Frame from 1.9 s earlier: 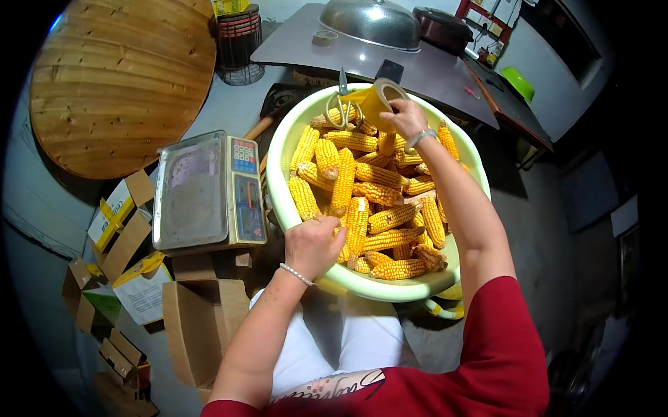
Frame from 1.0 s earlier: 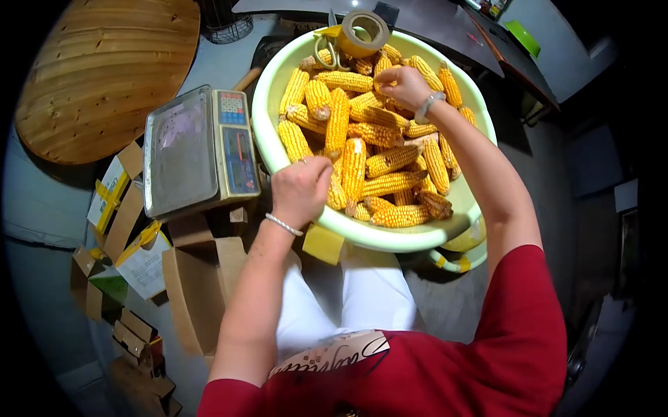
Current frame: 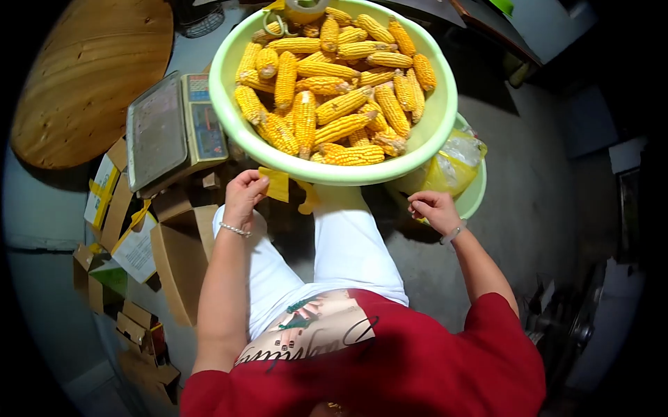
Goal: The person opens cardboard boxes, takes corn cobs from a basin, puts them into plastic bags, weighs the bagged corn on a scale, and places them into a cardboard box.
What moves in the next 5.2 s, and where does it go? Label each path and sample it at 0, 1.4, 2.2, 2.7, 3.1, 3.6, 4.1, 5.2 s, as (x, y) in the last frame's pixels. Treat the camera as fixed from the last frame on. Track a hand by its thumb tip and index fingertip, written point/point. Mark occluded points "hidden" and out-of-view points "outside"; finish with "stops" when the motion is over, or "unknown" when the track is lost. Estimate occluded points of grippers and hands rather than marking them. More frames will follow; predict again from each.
clear plastic bag: hidden (456, 154) (481, 125) (316, 134) (295, 157) (306, 125) (323, 147) (336, 132)
left hand: (266, 178)/(264, 176) (259, 192)/(262, 191) (228, 197)/(232, 193) (296, 150)/(288, 121) (261, 141)/(254, 143) (277, 145)/(254, 108) (289, 121)/(285, 126) (300, 125)/(292, 126)
right hand: (415, 203)/(409, 201) (431, 172)/(431, 173) (504, 104)/(496, 107) (308, 77)/(310, 90) (281, 117)/(275, 82) (331, 91)/(330, 92) (302, 136)/(295, 129) (345, 117)/(336, 120)

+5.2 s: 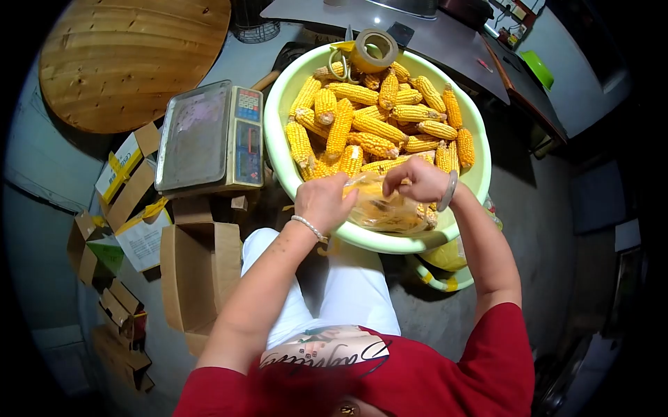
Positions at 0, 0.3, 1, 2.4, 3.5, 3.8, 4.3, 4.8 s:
clear plastic bag: (384, 204) (386, 200) (369, 201) (390, 201) (383, 203) (381, 199) stops
short yellow corn cob: hidden hidden hidden (443, 163) (377, 194) (368, 200) (364, 200) (379, 201)
long yellow corn cob: (339, 128) (339, 128) (337, 144) (353, 123) stops
right hand: (395, 192)/(387, 193) (350, 122)/(354, 116) (323, 114)/(327, 108) (435, 162)/(448, 160) (385, 204)/(370, 180) (378, 205)/(374, 195) (373, 201)/(372, 195) (409, 196)/(413, 183)

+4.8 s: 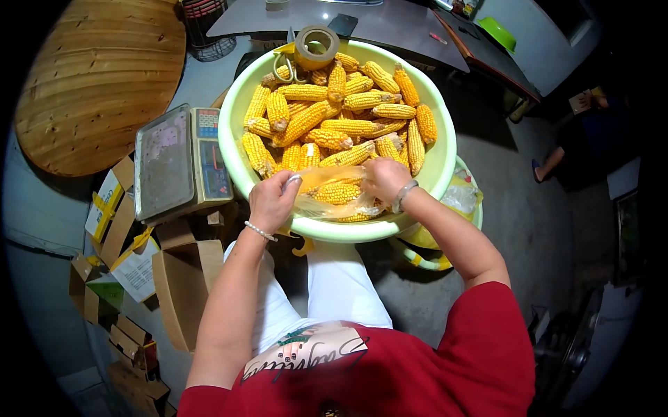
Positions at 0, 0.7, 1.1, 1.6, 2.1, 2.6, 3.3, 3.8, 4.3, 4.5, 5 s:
clear plastic bag: (334, 192) (312, 162) (313, 162) (305, 162) (311, 166) (320, 168) (318, 167) (319, 166) (320, 167) (319, 167) (313, 171)
short yellow corn cob: (337, 193) (296, 160) (297, 170) (292, 174) (292, 173) (297, 173) (301, 172) (302, 173) (304, 173) (301, 171) (292, 172)
yellow corn cob: hidden hidden hidden hidden (347, 105) (348, 124) stops
tapered golden corn cob: (352, 217) (352, 217) (352, 217) (352, 217) (352, 217) (352, 217) (352, 217) (361, 194) (396, 186) stops
left hand: (297, 180)/(294, 181) (262, 146)/(271, 148) (284, 166)/(283, 165) (284, 170)/(284, 168) (283, 168)/(282, 166) (281, 162)/(283, 164) (278, 161)/(280, 161) (278, 162)/(281, 161) (277, 161)/(280, 160) (274, 159)/(280, 160) (269, 156)/(277, 161)
right hand: (368, 182)/(371, 169) (338, 142)/(342, 144) (320, 80)/(323, 80) (312, 79)/(325, 73) (354, 107)/(362, 108) (362, 135)/(371, 123) (420, 168)/(411, 160) (386, 194)/(377, 186) (352, 206)/(357, 205) (330, 211)/(332, 205) (354, 152)/(328, 135)

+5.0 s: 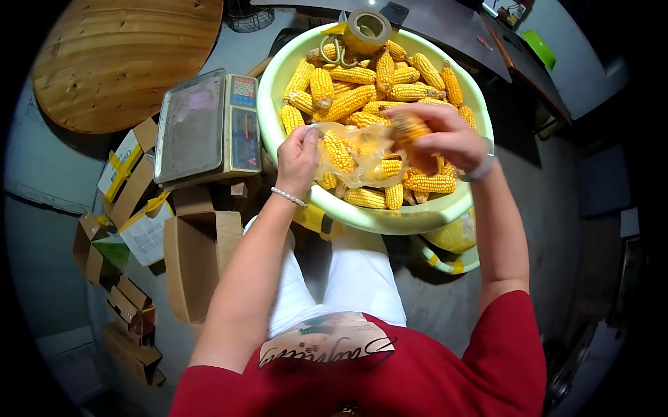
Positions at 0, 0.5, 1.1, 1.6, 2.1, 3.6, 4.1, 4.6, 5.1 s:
clear plastic bag: (359, 154) (346, 149) (350, 150) (362, 148) (353, 150) (175, 113) (186, 123) (182, 132) (182, 132)
short yellow corn cob: (337, 152) (329, 148) (336, 154) (337, 155) (341, 169) (173, 131) (183, 138) (176, 155) (176, 155)
short orange corn cob: (410, 130) (358, 148) (354, 146) (356, 146) (359, 154) (182, 115) (189, 117) stops
left hand: (315, 132)/(322, 138) (310, 131)/(320, 133) (322, 136)/(328, 140) (323, 143)/(321, 143) (305, 114)/(312, 116) (133, 129)/(141, 127) (157, 147)/(154, 145) (156, 157)/(157, 157) (163, 163)/(165, 165)
right hand: (417, 142)/(389, 120) (343, 139)/(337, 121) (375, 143)/(374, 137) (404, 138)/(402, 146) (408, 127)/(401, 133) (181, 76)/(177, 77) (197, 97)/(197, 84) (234, 131)/(230, 120) (273, 159)/(265, 147)

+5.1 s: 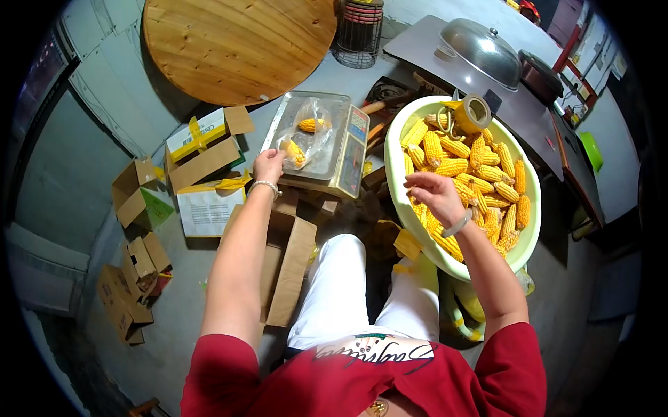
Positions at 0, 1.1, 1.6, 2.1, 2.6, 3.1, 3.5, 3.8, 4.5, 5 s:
open brown cardboard box: (277, 263) (277, 263) (256, 260) (263, 256) (260, 258) (265, 262) (267, 262) (268, 262) (270, 261) (286, 260)
left hand: (282, 153)/(281, 155) (312, 253)/(306, 248) (279, 295)/(272, 294) (280, 292)/(277, 292) (280, 293)/(277, 292) (290, 295)/(277, 284) (289, 288)/(283, 278) (290, 283)/(287, 275) (300, 270)/(299, 266) (302, 251)/(302, 248)
right hand: (412, 192)/(406, 180) (442, 235)/(440, 231) stops

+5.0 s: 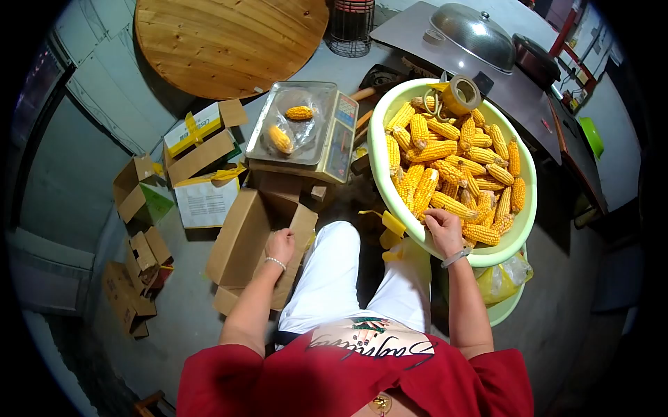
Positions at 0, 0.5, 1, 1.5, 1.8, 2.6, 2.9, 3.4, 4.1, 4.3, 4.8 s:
clear plastic bag: (291, 125) (291, 125) (294, 123) (293, 120) (292, 120) (296, 117) (304, 108) (413, 124) (432, 213) (442, 208) (454, 225)
short yellow corn cob: (280, 139) (280, 139) (280, 139) (280, 139) (280, 139) (277, 129) (294, 120) (405, 137) (426, 215) (429, 211) (442, 228)
short orange corn cob: (299, 114) (299, 114) (299, 114) (299, 114) (299, 114) (311, 110) (312, 116) (424, 143) (440, 221) (448, 216) (457, 231)
left hand: (291, 236)/(292, 233) (286, 178)/(284, 177) (285, 130)/(280, 125) (301, 122)/(280, 109) (311, 117)/(285, 105) (311, 100)/(308, 105) (312, 71)/(310, 74) (444, 87)/(441, 88) (465, 193)/(460, 194) (451, 195)/(449, 188) (458, 212)/(466, 211)
right hand: (426, 217)/(424, 214) (427, 217)/(424, 214) (427, 216)/(424, 213) (428, 216)/(424, 215) (427, 217)/(424, 215) (427, 217)/(424, 216) (427, 217)/(424, 216) (453, 210)/(449, 207) (448, 204)/(438, 200) (474, 201)/(465, 198) (475, 206)/(466, 205)

